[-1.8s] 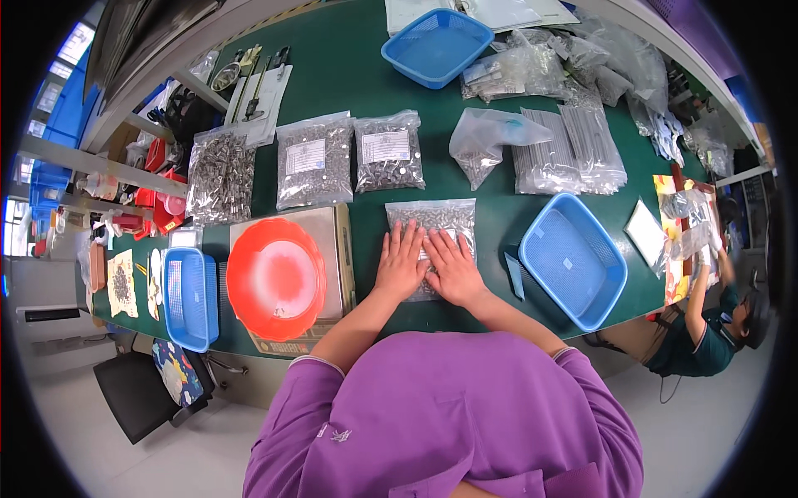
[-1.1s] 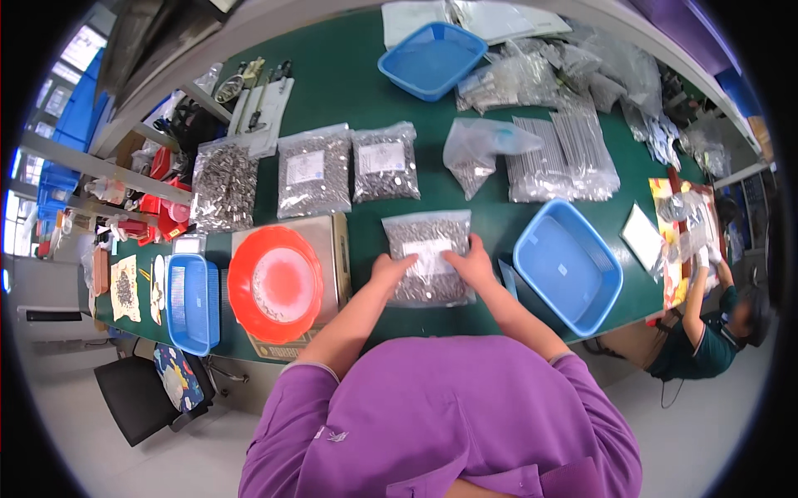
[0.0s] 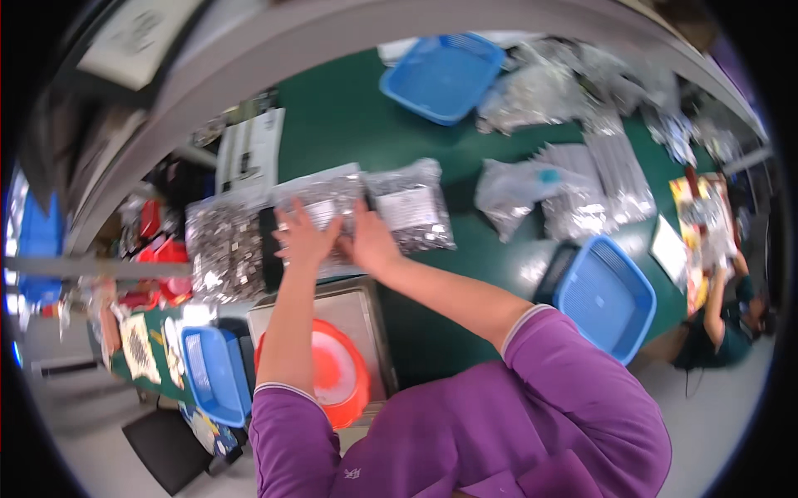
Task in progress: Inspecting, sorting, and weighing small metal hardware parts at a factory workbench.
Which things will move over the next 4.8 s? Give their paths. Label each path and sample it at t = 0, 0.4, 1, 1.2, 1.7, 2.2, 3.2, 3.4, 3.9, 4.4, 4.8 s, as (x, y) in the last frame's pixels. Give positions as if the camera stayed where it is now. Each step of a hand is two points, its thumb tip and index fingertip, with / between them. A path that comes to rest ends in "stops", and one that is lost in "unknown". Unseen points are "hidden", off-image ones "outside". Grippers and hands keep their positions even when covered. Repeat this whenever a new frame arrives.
blue plastic basket: (603, 299) (603, 299) (603, 311) (553, 335) (344, 447) (282, 488) (233, 364) (228, 364) (232, 354) (224, 368) (228, 367)
light blue paper strip: (553, 330) (553, 330) (522, 325) (488, 376) (392, 479) outside hidden hidden hidden hidden hidden
left hand: (332, 218)/(290, 200) (343, 196)/(316, 163) (513, 339)/(519, 330) (497, 374)/(498, 359) (334, 489)/(343, 463) outside (206, 390)/(216, 386) (223, 385)/(224, 381) (221, 388)/(231, 383) (238, 412)/(249, 412) (235, 409)/(245, 411)
right hand: (344, 244)/(359, 201) (569, 325)/(578, 292) (595, 374)/(592, 363) (582, 389)/(570, 389) (422, 475)/(414, 477) (313, 489)/(311, 492) (253, 421)/(242, 407) (240, 425)/(231, 410) (458, 269)/(479, 236) (438, 124)/(436, 97) (447, 115)/(451, 103)

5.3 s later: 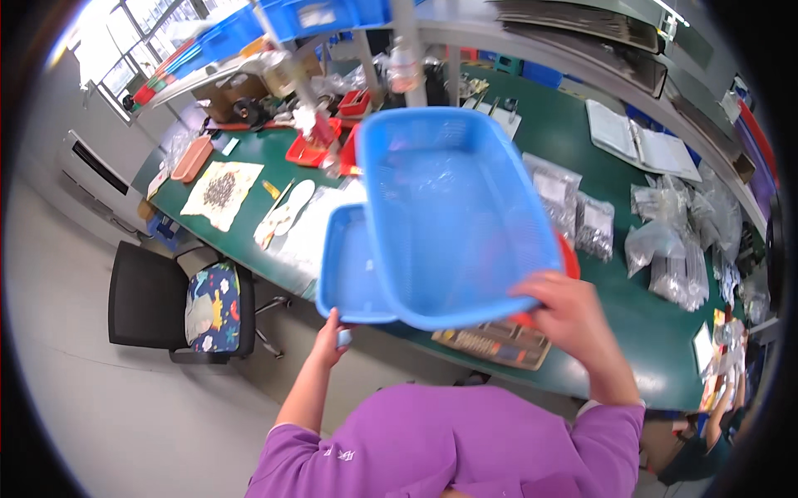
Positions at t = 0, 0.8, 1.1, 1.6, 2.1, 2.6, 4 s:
blue plastic basket: (353, 264) hidden hidden (302, 204) (232, 89) (204, 33) hidden
blue plastic basket: (455, 217) (375, 256) (380, 259) (318, 191) (151, 106) (210, 16) hidden
blue plastic basket: hidden hidden hidden (305, 210) (249, 87) (227, 27) hidden
light blue paper strip: (343, 337) (274, 378) (258, 360) (271, 272) (195, 213) hidden hidden
left hand: (334, 309)/(349, 318) (265, 363)/(273, 366) (253, 345)/(262, 349) (273, 251)/(278, 255) (196, 209)/(198, 207) (195, 274)/(197, 272) (196, 191)/(196, 195)
right hand: (534, 307)/(519, 291) (386, 320)/(380, 309) (387, 334)/(380, 318) (323, 293)/(308, 281) (167, 123)/(158, 122) (208, 31)/(197, 27) (237, 260)/(236, 244)

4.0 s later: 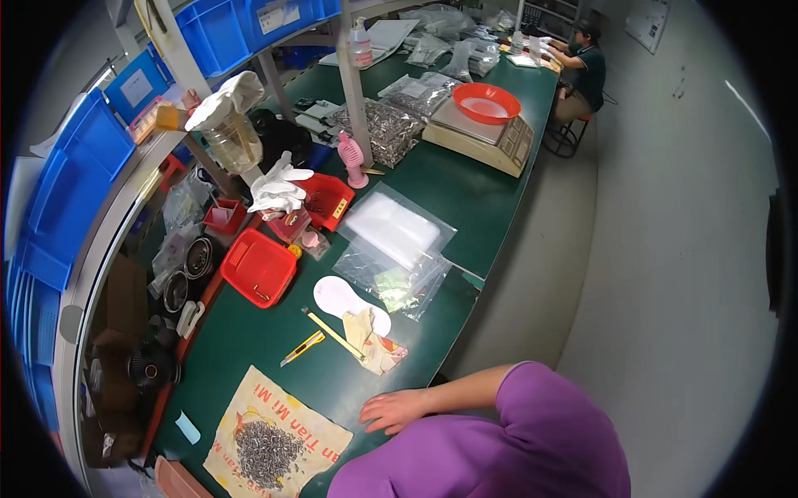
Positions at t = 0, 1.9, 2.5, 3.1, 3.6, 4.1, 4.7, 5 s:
light blue paper strip: hidden outside hidden hidden (476, 349) hidden hidden hidden
left hand: outside outside (353, 486)/(358, 473) (395, 437)/(395, 415) (391, 428)/(403, 407) (388, 426)/(404, 409) (393, 416)/(404, 397) (395, 414)/(402, 396)
right hand: (392, 432)/(369, 430) (396, 399)/(373, 405) outside (487, 385)/(483, 375) (471, 350)/(472, 339) (445, 301)/(446, 294) (472, 325)/(465, 326) (406, 384)/(401, 380)

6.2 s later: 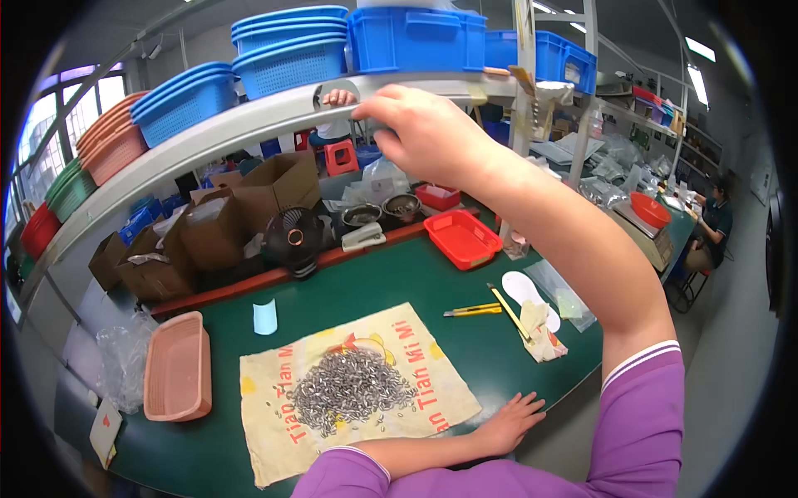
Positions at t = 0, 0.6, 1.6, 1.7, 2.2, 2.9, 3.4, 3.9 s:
blue plastic basket: (289, 17) (277, 17) (631, 91) (681, 149) (714, 251) (671, 217) stops
left hand: (521, 429)/(543, 411) (317, 397)/(321, 385) (519, 340)/(522, 338) (566, 341)/(569, 338) (620, 296)/(617, 281) (628, 301)/(624, 283) (627, 297)/(625, 279) (642, 310)/(644, 298)
right hand: (383, 130)/(360, 114) (311, 30)/(302, 31) (658, 238)/(662, 229) (692, 269)/(691, 261) (707, 284)/(710, 279) (670, 236)/(674, 234) (651, 352)/(650, 357) outside

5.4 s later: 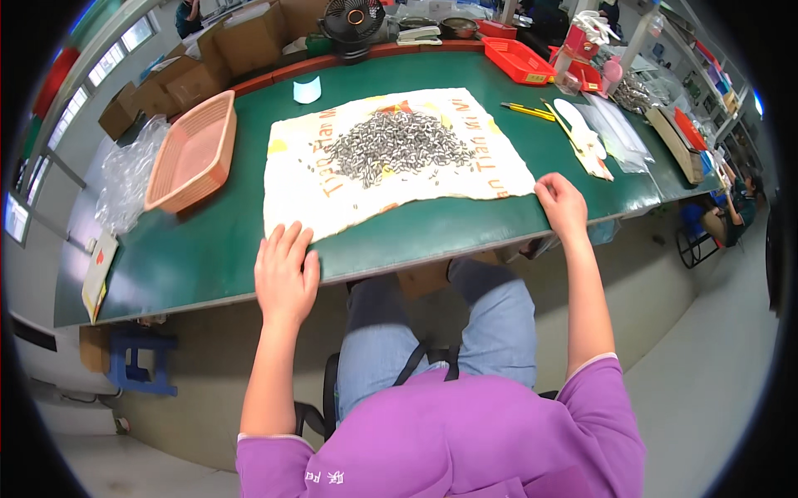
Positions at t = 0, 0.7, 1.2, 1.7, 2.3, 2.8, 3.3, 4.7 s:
yellow printed cloth with pile of metal parts: (397, 152) (392, 162) (391, 175) stops
yellow utility knife: (529, 111) (529, 111) (527, 112) (421, 126) (433, 143) (424, 156) (423, 148) (406, 168)
small metal pin: hidden hidden (354, 223) (357, 225) (356, 188) (402, 171) (395, 167) (389, 164)
left hand: (311, 254)/(306, 233) (311, 241)/(308, 220) (349, 228)/(350, 219) (352, 231)/(350, 221) (352, 187)/(354, 181) (400, 174)/(395, 169) (388, 166)/(394, 159) (380, 164)/(388, 155)
right hand: (537, 187)/(542, 189) (554, 156)/(552, 140) (538, 120)/(540, 113) (417, 133)/(412, 123) (421, 143)/(416, 142) (412, 166)/(411, 165) (418, 151)/(414, 148) (414, 167)/(403, 157)

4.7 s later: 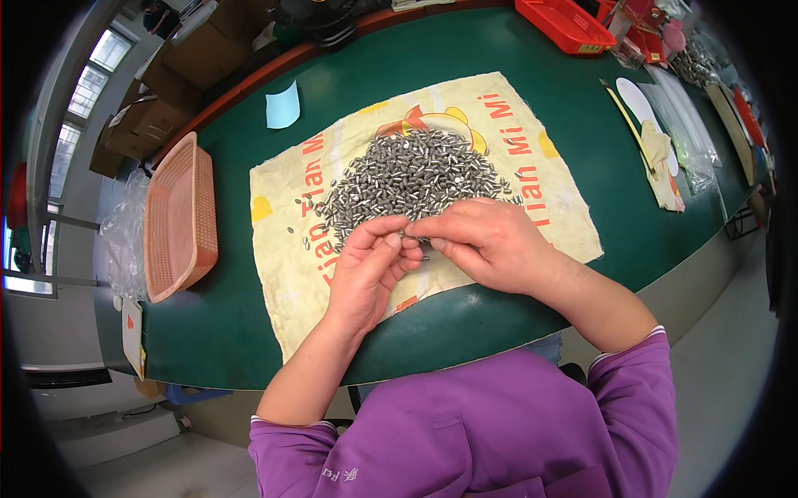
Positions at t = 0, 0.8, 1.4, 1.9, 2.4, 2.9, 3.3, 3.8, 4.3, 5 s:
yellow utility knife: (425, 239) (426, 243) (424, 244) (424, 242) (422, 241) (443, 213) (455, 231) (452, 234) (452, 233) (505, 98)
small metal pin: (401, 233) (403, 235) (402, 235) (401, 234) (401, 233) (396, 228) (414, 235) (418, 239) (418, 237) hidden
left hand: (389, 236)/(399, 216) (393, 238)/(401, 221) (393, 239)/(401, 221) (393, 238)/(401, 220) (392, 238)/(400, 220) (390, 232)/(392, 218) (407, 240)/(409, 230) (412, 242)/(411, 233) (410, 240)/(414, 236) (371, 215)/(373, 195)
right hand: (436, 244)/(419, 230) (439, 246)/(419, 232) (437, 249)/(420, 234) (437, 247)/(421, 234) (434, 247)/(419, 231) (439, 226)/(428, 206) (438, 239)/(433, 225) (437, 241)/(434, 228) (438, 242)/(433, 225) (495, 106)/(502, 99)

